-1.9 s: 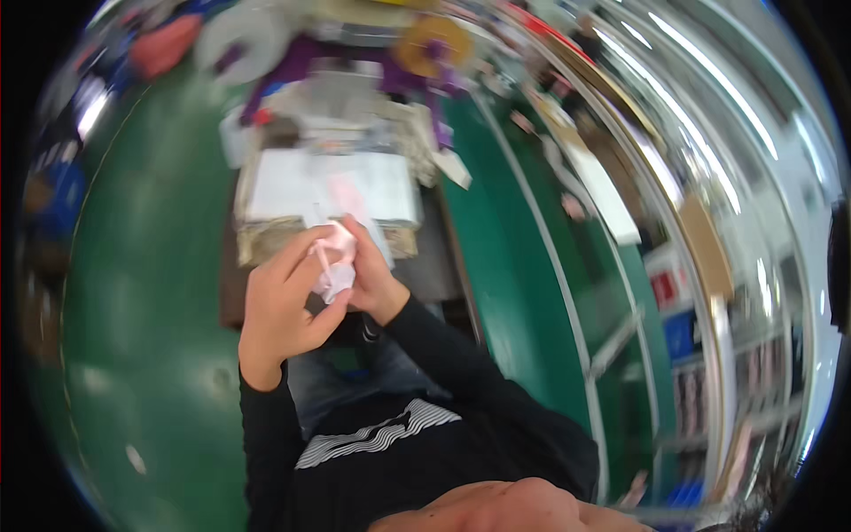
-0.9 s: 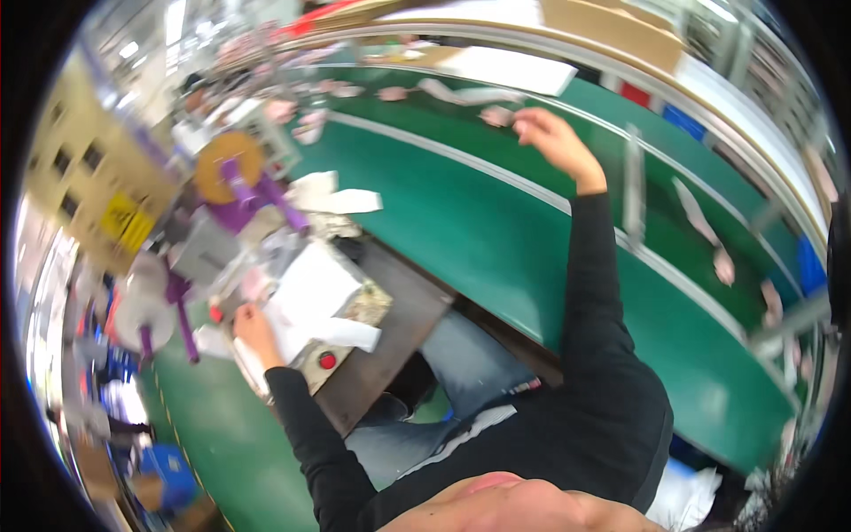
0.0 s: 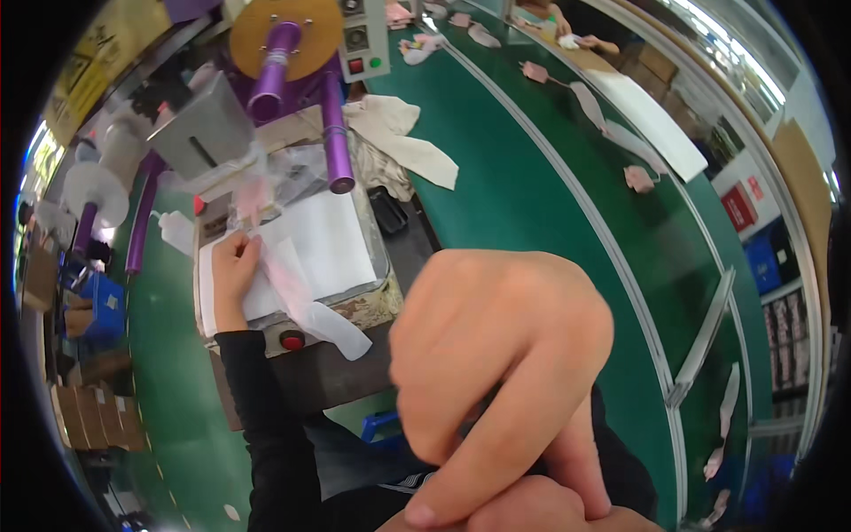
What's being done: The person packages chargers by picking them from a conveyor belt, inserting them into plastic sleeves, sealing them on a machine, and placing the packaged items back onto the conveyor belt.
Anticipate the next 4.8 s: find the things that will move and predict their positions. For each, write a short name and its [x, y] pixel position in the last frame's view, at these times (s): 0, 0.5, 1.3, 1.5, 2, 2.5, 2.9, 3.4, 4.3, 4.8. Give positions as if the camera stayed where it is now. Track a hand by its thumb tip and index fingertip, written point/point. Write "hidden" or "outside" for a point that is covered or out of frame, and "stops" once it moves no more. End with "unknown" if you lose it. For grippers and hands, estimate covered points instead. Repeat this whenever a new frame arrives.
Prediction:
right hand: outside/[399, 470] [508, 497]/[490, 481] outside/[475, 506] outside outside/[426, 510] [494, 476]/[417, 451] [484, 495]/[443, 478] [469, 523]/[441, 504] outside/[417, 524] [455, 522]/[392, 496]

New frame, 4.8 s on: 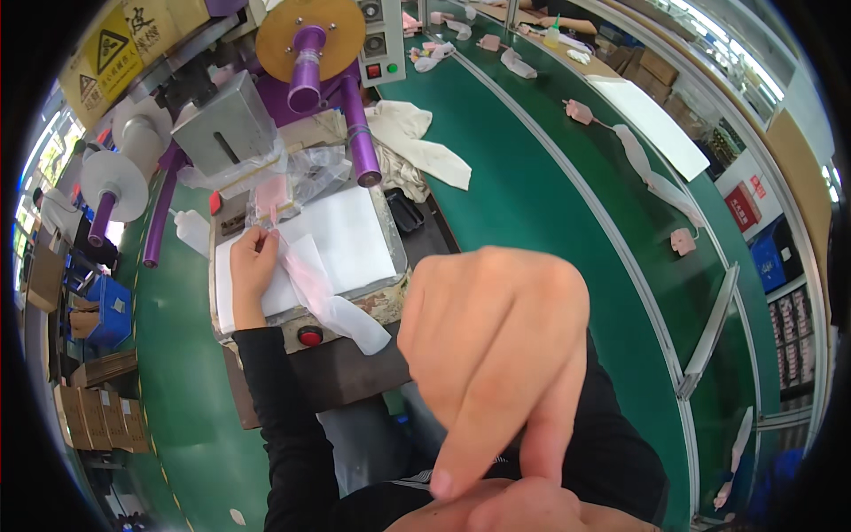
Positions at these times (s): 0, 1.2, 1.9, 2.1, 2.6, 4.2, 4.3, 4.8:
right hand: [519, 487]/[455, 470] [522, 466]/[502, 435] [485, 501]/[423, 479] [455, 491]/[411, 469] [459, 488]/[417, 466] [424, 456]/[422, 443] [423, 456]/[420, 443] [427, 467]/[405, 444]

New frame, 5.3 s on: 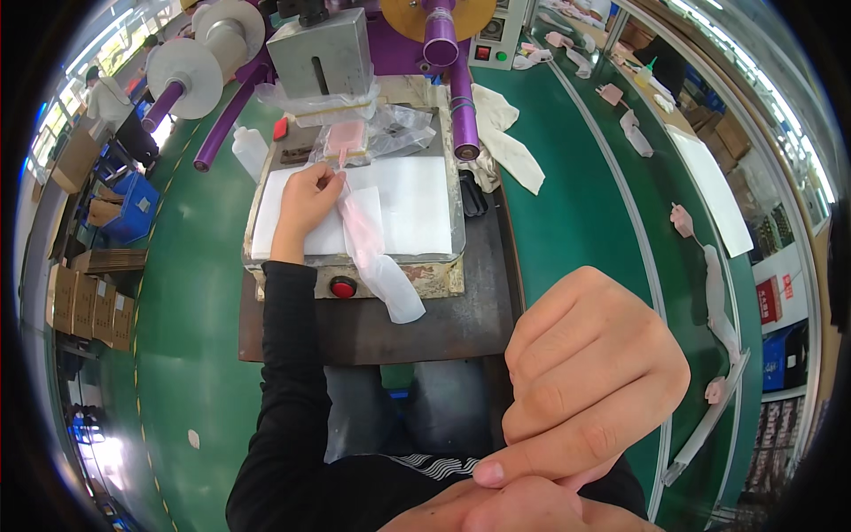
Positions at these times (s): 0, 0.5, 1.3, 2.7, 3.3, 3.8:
pink charger with sleeved cable: [346, 136] [346, 136] [346, 136] [264, 327] [272, 301] [632, 466]
pink charger with sleeved cable: [715, 391] [715, 391] [697, 388] [331, 139] [337, 151] [337, 151]
left hand: [342, 177]/[329, 185] [321, 171]/[320, 162] [354, 157]/[347, 154] [259, 315]/[253, 282] [259, 282]/[257, 257] [452, 496]/[507, 439]
right hand: [524, 487]/[504, 455] [580, 475]/[535, 459] [700, 389]/[701, 383] [346, 150]/[371, 125] [457, 257]/[484, 237] [604, 494]/[637, 442]

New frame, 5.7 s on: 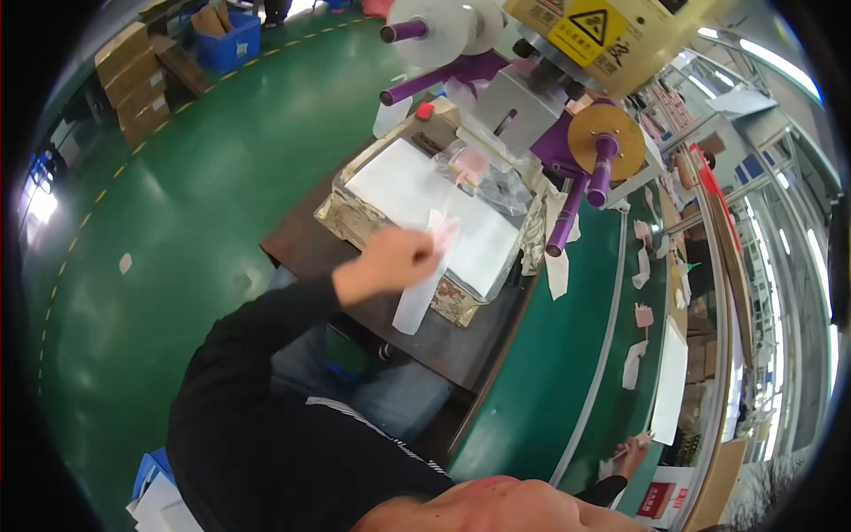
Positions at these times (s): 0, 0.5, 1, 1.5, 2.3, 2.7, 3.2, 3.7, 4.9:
pink charger with sleeved cable: [469, 165] [468, 163] [318, 231] [319, 228] [428, 345] outside outside stops
pink charger with sleeved cable: [638, 442] [574, 321] [471, 162] stops
left hand: [440, 259]/[424, 259] [446, 191]/[456, 177] [305, 201]/[333, 179] [316, 196]/[336, 185] [423, 379]/[479, 323] [429, 361]/[450, 356] [428, 176]/[405, 173] [416, 174]/[399, 175] [404, 171]/[390, 172]
right hand: [632, 442]/[637, 439] [558, 362]/[591, 312] [461, 167]/[492, 167] [458, 177]/[489, 167] [403, 356]/[443, 299] outside [564, 518]/[563, 531] [574, 498]/[566, 508] [580, 337]/[601, 341]

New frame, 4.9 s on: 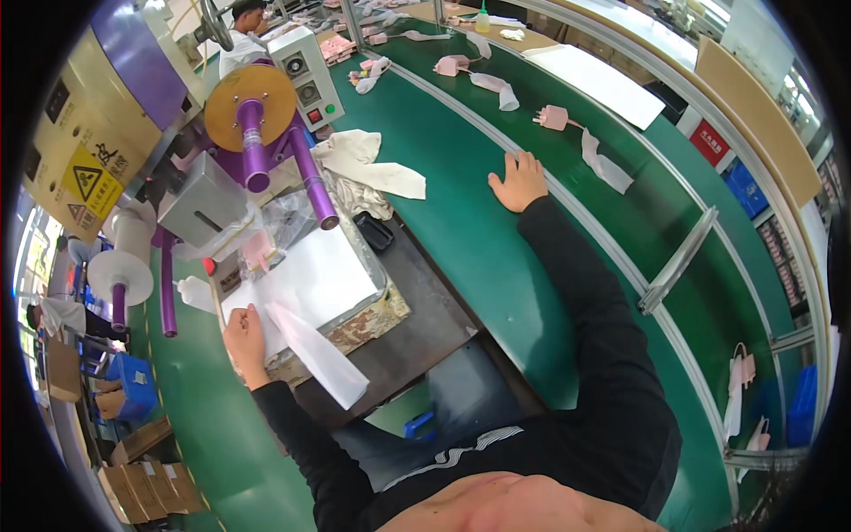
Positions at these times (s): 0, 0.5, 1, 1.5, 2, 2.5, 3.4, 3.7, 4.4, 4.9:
pink charger with sleeved cable: [553, 117] [553, 117] [553, 117] [553, 117] [553, 117] [553, 117] [586, 138] [580, 116] [181, 481] [193, 424]
left hand: [248, 309]/[247, 321] [246, 309]/[246, 320] [247, 306]/[248, 318] [247, 307]/[248, 320] [248, 306]/[249, 319] [250, 306]/[250, 317] [253, 317]/[249, 326] [262, 304]/[254, 313] [300, 288]/[290, 282] [282, 288]/[268, 272]
right hand: [490, 178]/[508, 154] [473, 168]/[501, 151] [473, 166]/[498, 148] [473, 166]/[498, 148] [473, 166]/[499, 148] [474, 167]/[500, 149] [595, 153]/[594, 134] [589, 127]/[600, 120] [406, 335]/[370, 274] [322, 289]/[316, 276]

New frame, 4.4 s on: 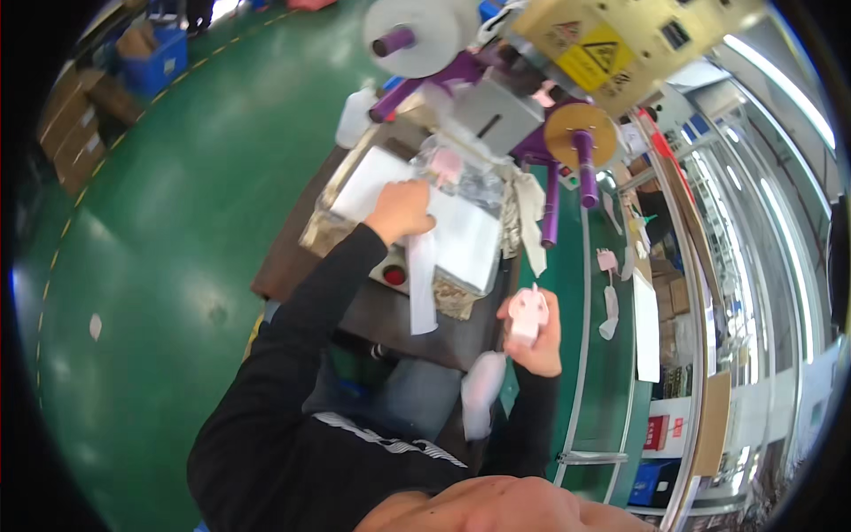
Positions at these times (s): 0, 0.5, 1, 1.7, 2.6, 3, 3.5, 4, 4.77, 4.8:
pink charger with sleeved cable: [445, 165] [434, 165] [299, 261] [286, 236] [382, 314] [610, 469] [578, 531] hidden hidden hidden
pink charger with sleeved cable: [528, 314] [411, 231] [413, 152] [417, 151] [443, 168] stops
left hand: [420, 218]/[414, 205] [420, 205]/[427, 185] [292, 242]/[293, 196] [307, 240]/[296, 198] [365, 320]/[392, 243] [387, 169]/[376, 190] [396, 164]/[377, 166] [396, 166]/[375, 169] [387, 168]/[371, 167] [388, 168]/[373, 168]
right hand: [510, 342]/[527, 292] [463, 251]/[457, 235] [435, 162]/[462, 151] [441, 183]/[458, 165] [363, 316]/[368, 255] [591, 471]/[598, 466] [613, 390]/[620, 380] [569, 459]/[617, 327] [596, 427]/[603, 385] [595, 430]/[599, 389]

